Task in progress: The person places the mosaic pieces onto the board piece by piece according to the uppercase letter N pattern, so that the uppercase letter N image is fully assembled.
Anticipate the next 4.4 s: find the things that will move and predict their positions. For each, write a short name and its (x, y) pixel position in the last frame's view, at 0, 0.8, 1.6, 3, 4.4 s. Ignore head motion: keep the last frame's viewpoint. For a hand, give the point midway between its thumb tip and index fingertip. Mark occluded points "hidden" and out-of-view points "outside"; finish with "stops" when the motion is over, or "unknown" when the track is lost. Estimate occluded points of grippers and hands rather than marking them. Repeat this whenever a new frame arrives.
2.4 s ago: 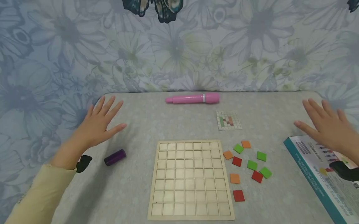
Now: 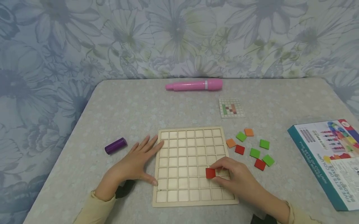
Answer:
red square tile: (210, 174) (204, 182) stops
orange square tile: (237, 166) (237, 166) (236, 167) (204, 168) (203, 171)
right hand: (207, 175) (202, 185) (231, 161) (198, 170) (225, 142)

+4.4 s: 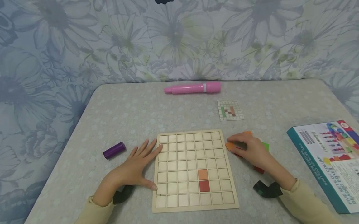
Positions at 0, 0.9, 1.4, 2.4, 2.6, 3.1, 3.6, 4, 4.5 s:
orange square tile: (229, 146) (231, 148) (215, 150) (202, 164) stops
orange square tile: (248, 133) (248, 133) (248, 133) (248, 133) (248, 133) (248, 134) (250, 135) (222, 142) (202, 153)
right hand: (225, 145) (226, 147) (212, 147) (204, 150) (232, 131) (245, 132) (246, 134) (220, 140) (199, 151)

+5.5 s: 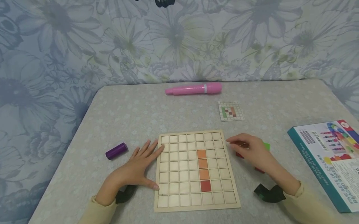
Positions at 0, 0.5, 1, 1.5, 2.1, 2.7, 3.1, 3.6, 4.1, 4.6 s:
red square tile: (239, 155) (241, 152) (240, 154) (210, 161) (195, 171) (194, 174) stops
right hand: (224, 144) (235, 152) (234, 153) (208, 159) (191, 168) (190, 170) (194, 167) (248, 157) (256, 165) (254, 165)

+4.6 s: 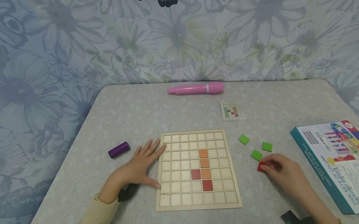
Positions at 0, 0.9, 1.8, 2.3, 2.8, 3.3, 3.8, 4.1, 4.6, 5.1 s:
red square tile: (262, 167) (193, 153) (185, 165) stops
green square tile: (271, 163) (271, 163) (271, 163) (271, 163) (271, 163) (269, 162) (263, 164) (226, 162) (178, 179) (176, 187)
right hand: (256, 165) (191, 151) (181, 161) (210, 151) (260, 154) (265, 162) (260, 160) (224, 158) (175, 175) (171, 184)

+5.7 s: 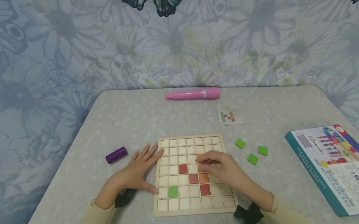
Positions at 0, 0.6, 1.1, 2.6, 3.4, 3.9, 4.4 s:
green square tile: (253, 159) (253, 159) (252, 159) (175, 172) (173, 180) stops
right hand: (194, 164) (252, 156) (249, 160) (172, 170) (170, 176) (221, 146) (238, 139)

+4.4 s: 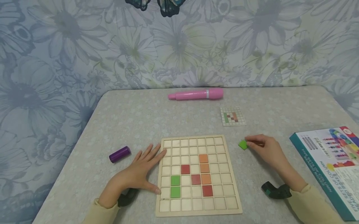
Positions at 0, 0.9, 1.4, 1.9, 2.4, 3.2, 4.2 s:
green square tile: (243, 144) (240, 147) (186, 160) (176, 168) stops
green square tile: (267, 152) (267, 152) (267, 152) (267, 152) (267, 152) (267, 151) (198, 148)
right hand: (241, 140) (236, 144) (183, 156) (171, 164) (189, 156) (260, 150) (196, 146)

